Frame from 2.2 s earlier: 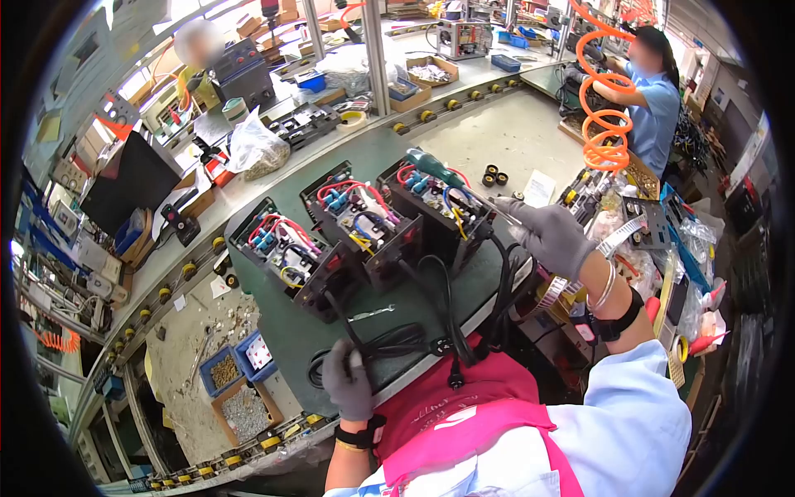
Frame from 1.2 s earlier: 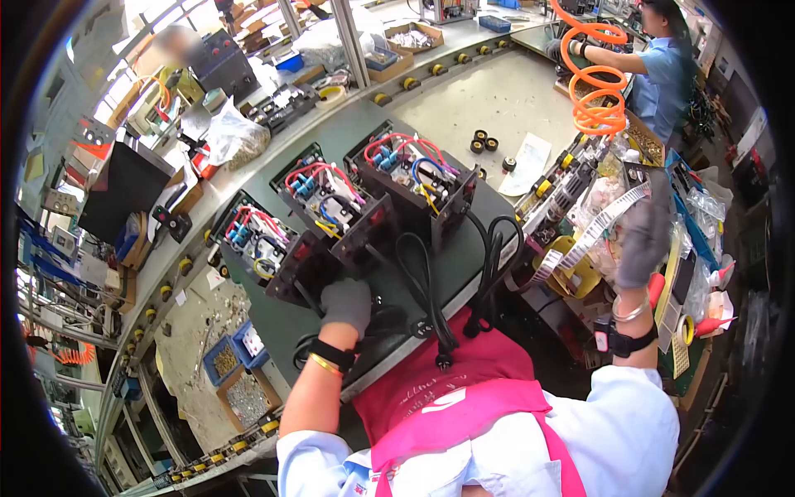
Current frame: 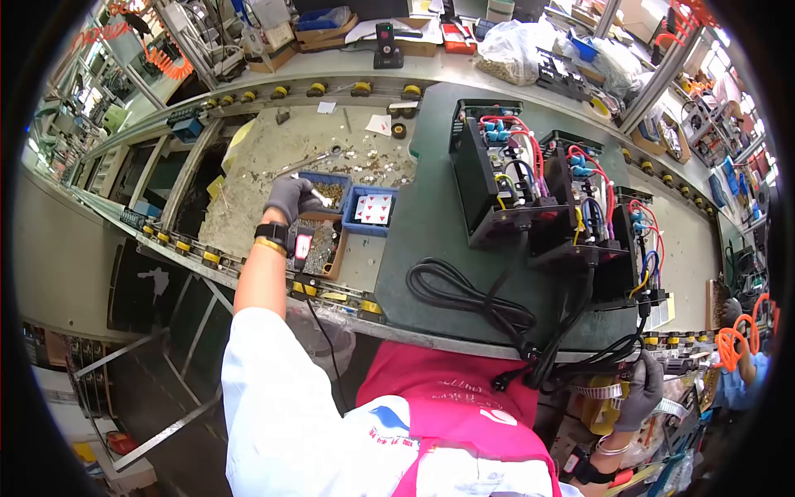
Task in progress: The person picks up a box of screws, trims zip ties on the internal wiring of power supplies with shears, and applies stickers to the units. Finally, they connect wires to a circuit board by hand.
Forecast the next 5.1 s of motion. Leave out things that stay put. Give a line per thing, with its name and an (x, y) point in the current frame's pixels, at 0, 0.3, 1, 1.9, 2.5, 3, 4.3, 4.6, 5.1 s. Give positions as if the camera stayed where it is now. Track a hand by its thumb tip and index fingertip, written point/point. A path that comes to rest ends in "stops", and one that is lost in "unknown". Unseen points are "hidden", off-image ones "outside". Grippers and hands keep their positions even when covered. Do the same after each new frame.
cardboard box of silver screws: (316, 245) (316, 245) (300, 241) (290, 235) (307, 241) stops
left hand: (309, 181)/(309, 180) (273, 224)/(260, 220) (349, 257)/(327, 233) (311, 240)/(305, 224) (314, 222)/(313, 227) (292, 237)/(299, 223) (286, 231)/(284, 227) (300, 234)/(299, 225) (323, 237)/(333, 213)
right hand: (643, 364)/(643, 355) (618, 365)/(619, 350) (511, 346)/(510, 330) (530, 349)/(529, 335) (524, 341)/(524, 328) (528, 338)/(526, 325) (618, 343)/(617, 333) (616, 343)/(614, 333) (606, 345)/(602, 327)

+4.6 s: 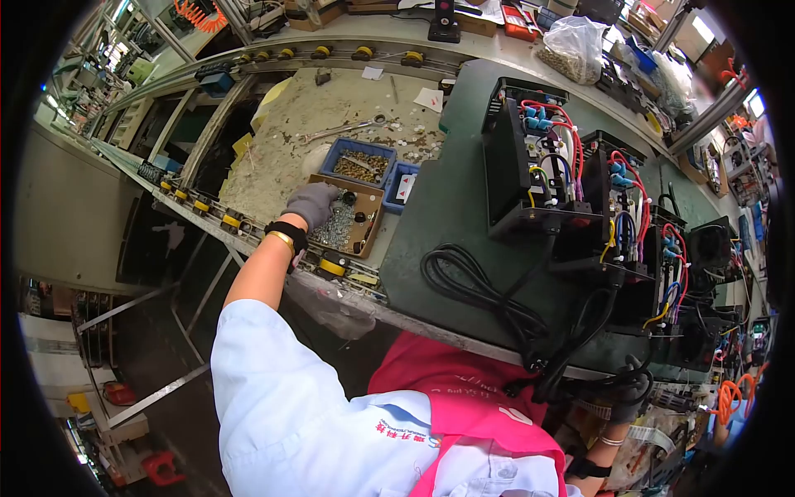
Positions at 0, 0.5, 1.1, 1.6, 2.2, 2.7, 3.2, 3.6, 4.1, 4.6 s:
green pallet carrying three power supplies: (522, 230) (522, 230) (522, 230) (522, 230) (522, 230) (522, 230) (574, 255) (606, 265) (597, 247) (592, 235)
bundled black power cord: (605, 386) (605, 382) (603, 368) (581, 364) (577, 328) (582, 320) stops
bundled black power cord: (581, 329) (581, 329) (589, 366) (563, 363) (551, 305) (546, 291) stops
bundled black power cord: (479, 291) (479, 291) (479, 291) (479, 291) (481, 253) (479, 261) (467, 256) (496, 266) (498, 254) (490, 250)
left hand: (332, 206)/(332, 196) (359, 214)/(373, 190) (516, 414)/(528, 376) (493, 380)/(517, 351) (515, 271)/(539, 239) (515, 308)/(540, 274) (512, 310)/(531, 279) (510, 232)/(506, 194) (509, 228)/(511, 215) (470, 228)/(461, 214)
right hand: (630, 368)/(630, 357) (622, 369)/(622, 350) (577, 372)/(563, 363) (582, 374)/(580, 356) (591, 328)/(606, 307) (613, 324)/(612, 308) (637, 305)/(649, 308) (641, 299)/(653, 301) (641, 284)/(650, 283) (649, 269)/(652, 278)

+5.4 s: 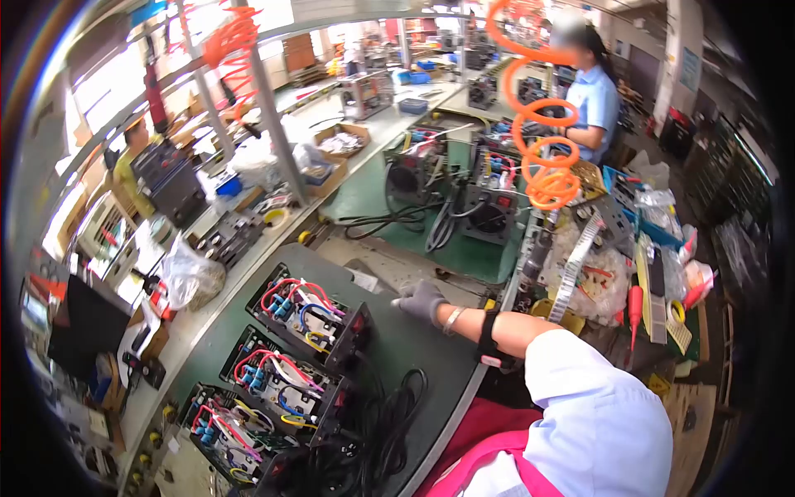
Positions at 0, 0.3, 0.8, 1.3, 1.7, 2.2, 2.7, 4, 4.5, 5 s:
green pallet carrying three power supplies: (325, 379) (275, 448) outside hidden hidden hidden hidden hidden hidden hidden
green pallet carrying three zip-tied power supplies: (435, 199) (435, 199) (435, 199) (435, 199) (435, 199) (429, 206) (429, 173) (331, 383) (320, 393) (320, 393)
orange and green shears: hidden hidden hidden hidden hidden hidden hidden hidden (610, 279) (591, 275)
left hand: (279, 493)/(268, 483) outside outside unknown
right hand: (393, 307)/(403, 305) (350, 390)/(360, 391) outside outside outside (441, 291)/(425, 270) (472, 232)/(455, 218) outside (572, 321)/(565, 309) (596, 264)/(591, 259)

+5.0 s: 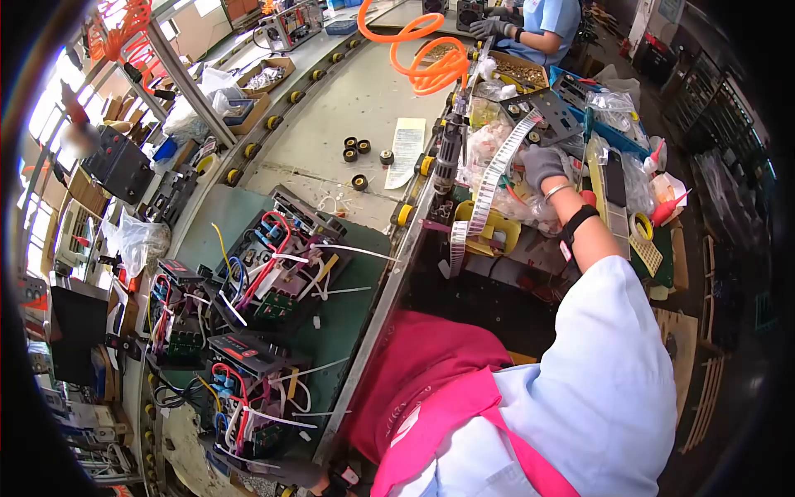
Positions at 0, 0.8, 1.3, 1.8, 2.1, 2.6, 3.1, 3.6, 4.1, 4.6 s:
orange and green shears: (522, 174) (465, 200) (323, 402) (257, 407) (252, 412) (205, 439) (195, 457) (198, 454) (225, 350) (286, 360)
bunch of white zip tie ends: hidden hidden (281, 413) (284, 421) (286, 427) outside (262, 456) (263, 455) (332, 428) (313, 402)
left hand: (261, 448)/(238, 449) (376, 419)/(347, 396) (412, 408)/(395, 399) (277, 428)/(257, 415) (281, 428)/(255, 419) outside (259, 466)/(240, 462) (259, 466)/(244, 460) (320, 437)/(304, 427) (301, 405)/(287, 393)
right hand: (530, 164)/(525, 158) (508, 186)/(484, 176) (369, 425)/(321, 396) (313, 370)/(260, 372) (307, 380)/(257, 381) (259, 393)/(211, 401) (210, 416)/(199, 426) (216, 414)/(204, 423) (278, 326)/(230, 298) (337, 333)/(296, 329)

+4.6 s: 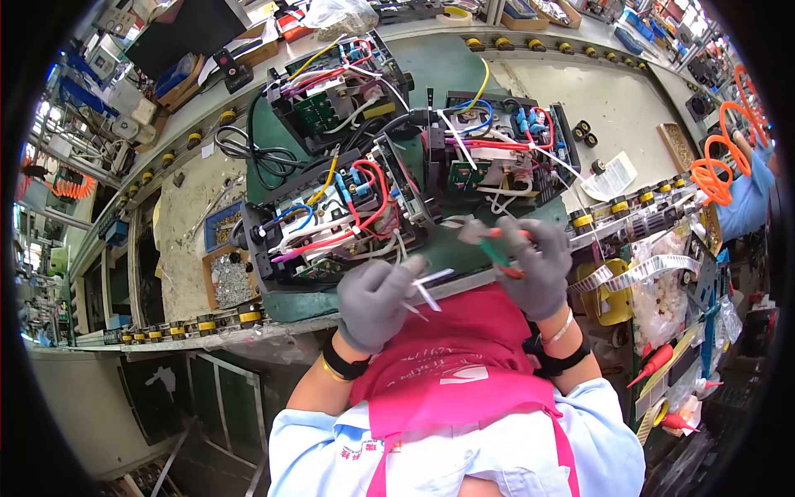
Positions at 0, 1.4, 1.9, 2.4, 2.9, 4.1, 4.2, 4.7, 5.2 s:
orange and green shears: (487, 241) (436, 272) (409, 272) (404, 274) (568, 238) (520, 229) (538, 230) (593, 234) (573, 218)
bunch of white zip tie ends: (424, 288) (413, 333) (398, 324) (403, 324) (524, 289) (509, 264) (507, 273) (582, 256) (571, 259)
left hand: (409, 281)/(422, 261) (400, 322)/(399, 306) (391, 309)/(389, 296) (386, 312)/(386, 300) (500, 280)/(515, 256) (500, 246)/(506, 235) (506, 250)/(506, 243) (577, 232)/(591, 202) (565, 232)/(579, 213)
right hand: (505, 255)/(499, 220) (462, 278)/(439, 256) (436, 271)/(409, 256) (428, 282)/(402, 258) (568, 258)/(580, 222) (535, 255)/(531, 216) (547, 251)/(550, 215) (581, 244)/(602, 212) (566, 235)/(583, 198)

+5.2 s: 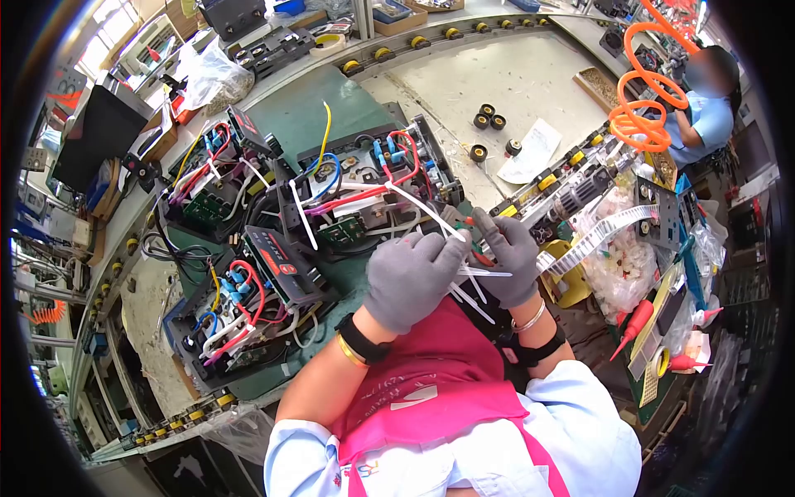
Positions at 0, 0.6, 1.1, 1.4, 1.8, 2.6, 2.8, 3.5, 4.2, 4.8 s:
orange and green shears: (472, 234) (451, 201) (442, 206) (445, 160) (329, 169) (350, 52) outside (226, 130) (191, 127) (177, 163)
bunch of white zip tie ends: (473, 285) (422, 294) (440, 268) (370, 312) (307, 276) (280, 383) (109, 408) (237, 203) (75, 175) (159, 213)
left hand: (455, 261)/(464, 236) (415, 248)/(405, 213) (417, 242)/(421, 205) (369, 275)/(364, 279) (334, 259)/(280, 217) (285, 377)/(314, 377) (113, 365)/(139, 362) (211, 193)/(223, 167) (88, 171)/(98, 182) (151, 210)/(150, 191)
right hand: (473, 250)/(475, 210) (479, 219)/(455, 171) (467, 222)/(441, 179) (487, 181)/(447, 136) (362, 154)/(320, 153) (394, 46)/(338, 28) outside (252, 109)/(208, 126) (208, 113)/(183, 118) (192, 146)/(168, 155)

